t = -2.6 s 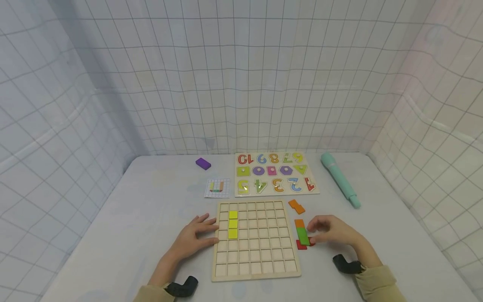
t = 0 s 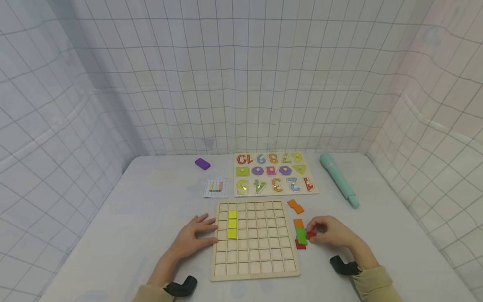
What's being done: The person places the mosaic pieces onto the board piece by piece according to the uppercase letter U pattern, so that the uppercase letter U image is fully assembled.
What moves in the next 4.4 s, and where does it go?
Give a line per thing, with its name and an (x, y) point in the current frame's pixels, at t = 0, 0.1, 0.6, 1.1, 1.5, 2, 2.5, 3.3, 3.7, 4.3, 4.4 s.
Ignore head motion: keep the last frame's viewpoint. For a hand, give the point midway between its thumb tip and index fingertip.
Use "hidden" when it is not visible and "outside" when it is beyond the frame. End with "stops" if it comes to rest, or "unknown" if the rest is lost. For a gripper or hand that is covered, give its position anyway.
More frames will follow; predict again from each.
red quarter-circle mosaic piece: (310, 236) (310, 236) (311, 233) (307, 224) (287, 218) (256, 221) (235, 229) (232, 239) (232, 241) stops
right hand: (301, 236) (301, 236) (301, 233) (297, 225) (277, 218) (246, 222) (224, 229) (221, 241) (221, 244) (222, 247) (224, 247)

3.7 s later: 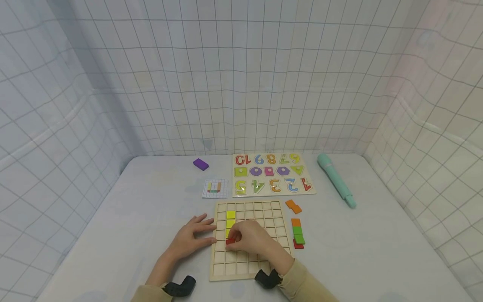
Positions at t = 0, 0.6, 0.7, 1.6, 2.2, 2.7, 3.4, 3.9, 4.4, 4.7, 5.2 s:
right hand: (220, 244) (221, 246) (223, 247) (226, 242) (239, 234) (263, 219) (283, 220) (285, 225) (285, 226) stops

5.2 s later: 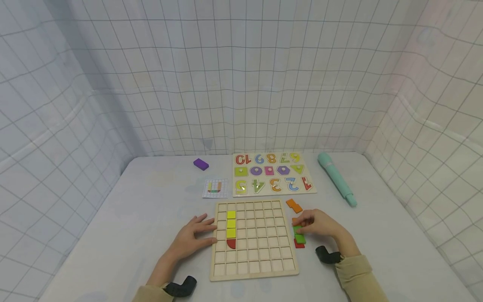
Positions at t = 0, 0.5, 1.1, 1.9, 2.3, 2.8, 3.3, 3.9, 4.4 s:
green square mosaic piece: (297, 229) (298, 230) (300, 227) (300, 227) (299, 223) (289, 220) (271, 221) (250, 227) (245, 235)
right hand: (287, 229) (287, 230) (291, 228) (292, 226) (291, 224) (280, 221) (262, 221) (242, 228) (236, 236)

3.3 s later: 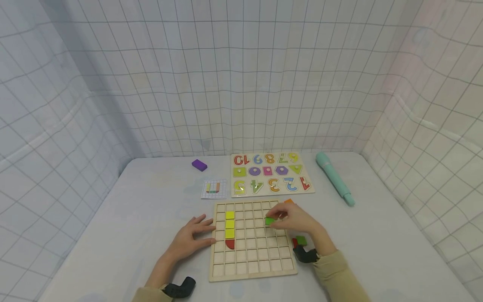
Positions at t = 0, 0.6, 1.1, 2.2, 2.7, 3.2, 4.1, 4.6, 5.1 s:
green square mosaic piece: (269, 221) (249, 227) (244, 235) (241, 242) stops
right hand: (260, 221) (241, 228) (235, 237) (232, 243) (232, 243) (232, 243) (245, 229) (269, 223) (283, 227)

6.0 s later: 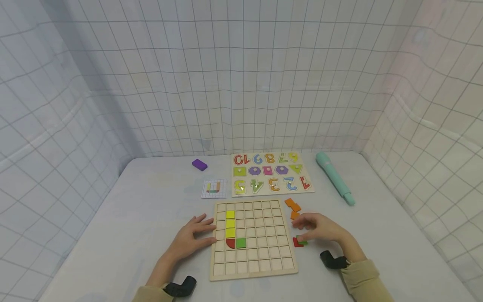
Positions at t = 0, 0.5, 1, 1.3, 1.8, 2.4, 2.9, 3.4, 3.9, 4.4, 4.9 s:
green square mosaic piece: (303, 242) (303, 242) (303, 242) (302, 240) (302, 239) (301, 237) (300, 234) (282, 226) (261, 232) (252, 238) (252, 240)
right hand: (287, 232) (288, 236) (291, 239) (291, 240) (292, 239) (292, 238) (290, 234) (271, 227) (250, 232) (241, 238) (241, 240)

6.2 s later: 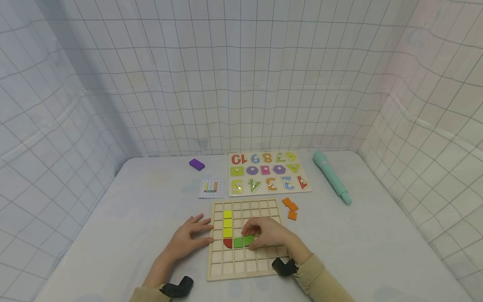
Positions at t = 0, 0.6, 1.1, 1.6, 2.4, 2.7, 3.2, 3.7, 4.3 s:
right hand: (238, 241) (238, 241) (238, 241) (242, 239) (277, 224) (281, 229) (284, 231) (285, 235) (284, 237)

